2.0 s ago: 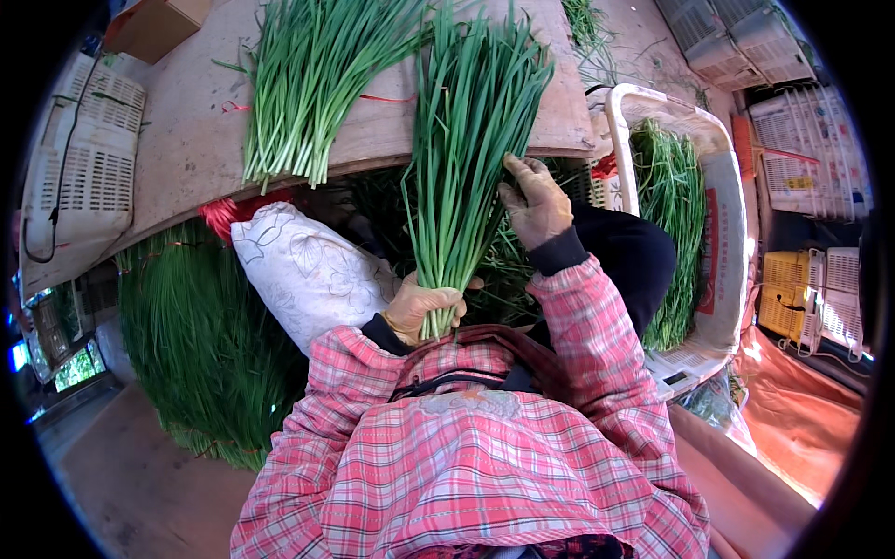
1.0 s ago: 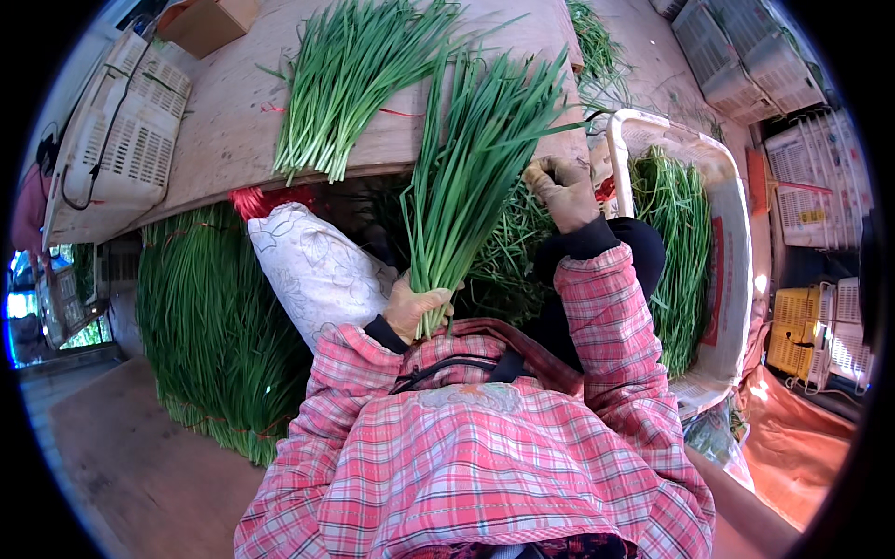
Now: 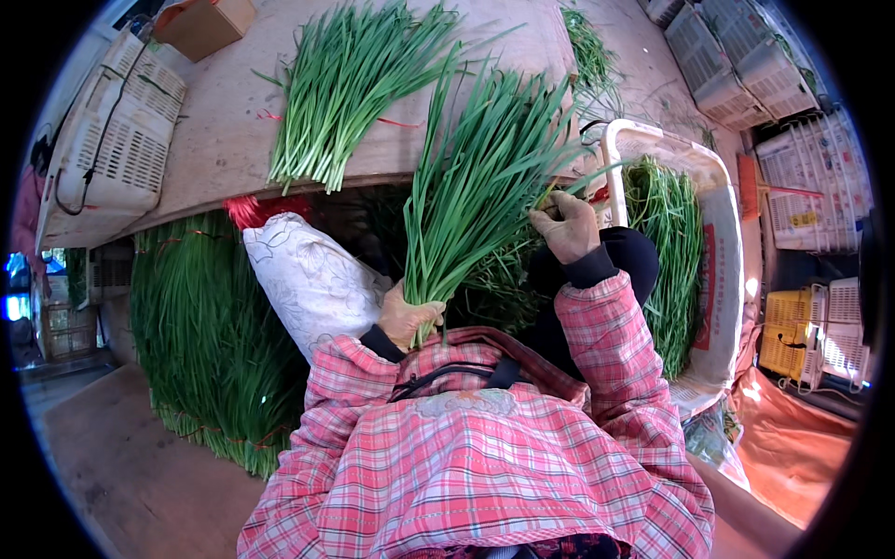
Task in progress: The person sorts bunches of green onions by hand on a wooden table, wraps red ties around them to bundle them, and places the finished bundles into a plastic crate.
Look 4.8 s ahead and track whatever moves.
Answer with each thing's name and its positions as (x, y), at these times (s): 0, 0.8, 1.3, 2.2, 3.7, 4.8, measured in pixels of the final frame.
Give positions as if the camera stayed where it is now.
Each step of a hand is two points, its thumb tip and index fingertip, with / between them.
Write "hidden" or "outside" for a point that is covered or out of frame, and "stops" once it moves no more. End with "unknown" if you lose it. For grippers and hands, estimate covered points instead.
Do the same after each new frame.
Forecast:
bunch of green onions: (468, 184) (456, 200) (454, 206) (446, 209) (385, 219) (412, 227)
left hand: (442, 307)/(436, 286) (421, 316)/(415, 291) (419, 317)/(413, 297) (403, 323)/(402, 303) (326, 337)/(320, 310) (316, 340)/(315, 318)
right hand: (535, 210)/(542, 209) (498, 144)/(494, 133) (491, 158)/(484, 137) (520, 206)/(524, 204) (417, 123)/(422, 128) (556, 169)/(559, 151)

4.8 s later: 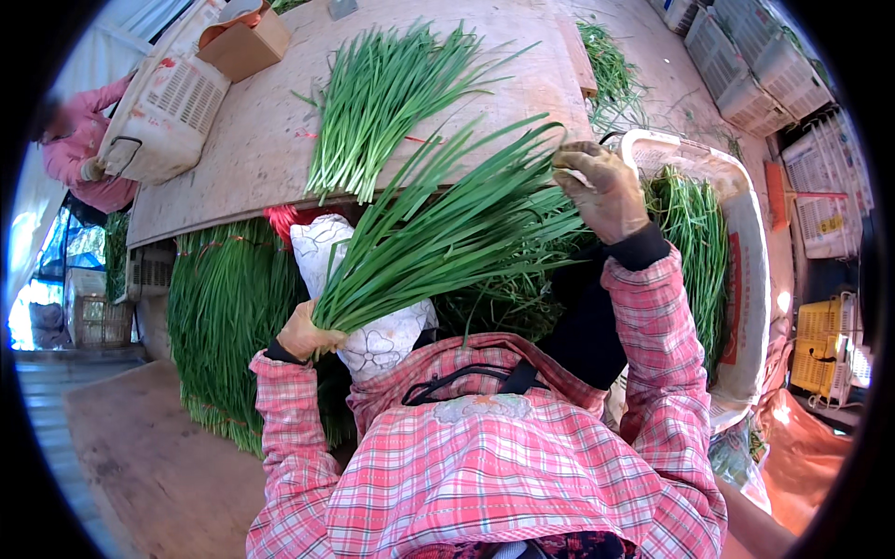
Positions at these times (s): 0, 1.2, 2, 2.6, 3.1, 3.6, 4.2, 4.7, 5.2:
bunch of green onions: (436, 238) (367, 251) (391, 87) (383, 88) (379, 91) (375, 95) (375, 92) (379, 86) (380, 93)
left hand: (343, 338)/(344, 318) (239, 276)/(279, 226) (351, 152)/(322, 128) (353, 160)/(317, 138) (360, 157)/(320, 141) (350, 166)/(316, 164) (344, 169)/(315, 172) (357, 170)/(313, 160) (320, 194)/(314, 193)
right hand: (561, 177)/(563, 160) (490, 291)/(474, 264) (527, 286)/(532, 284) (527, 290)/(529, 284) (529, 286)/(532, 279) (529, 287)/(533, 280) (523, 289)/(531, 285) (524, 285)/(529, 280) (529, 278)/(532, 274)

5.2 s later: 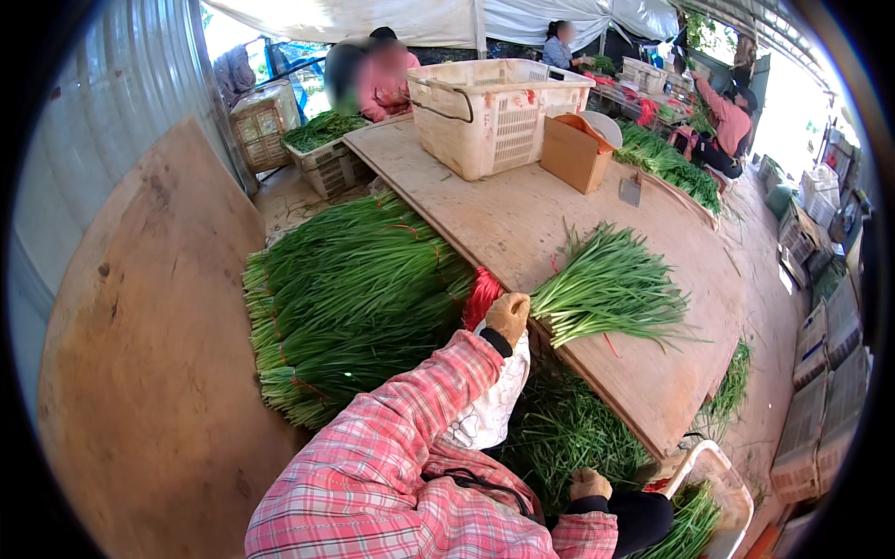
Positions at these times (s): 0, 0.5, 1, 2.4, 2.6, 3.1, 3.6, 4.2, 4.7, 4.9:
loose bunch of untrimmed green onions: hidden hidden hidden hidden hidden hidden hidden (668, 557) (670, 544) (673, 535)
left hand: (532, 304)/(526, 298) (537, 316)/(535, 313) (533, 319)/(533, 311) (558, 353)/(565, 343) (573, 418)/(582, 408) (551, 473)/(554, 467) (535, 489)/(540, 481) (521, 463)/(532, 454) (511, 456)/(519, 448) (509, 457)/(517, 449)
right hand: (573, 477)/(576, 476) (573, 475)/(576, 474) (573, 475)/(575, 474) (547, 475)/(552, 477) (540, 481)/(544, 480) outside outside outside (664, 526)/(678, 532) (653, 523)/(671, 526)

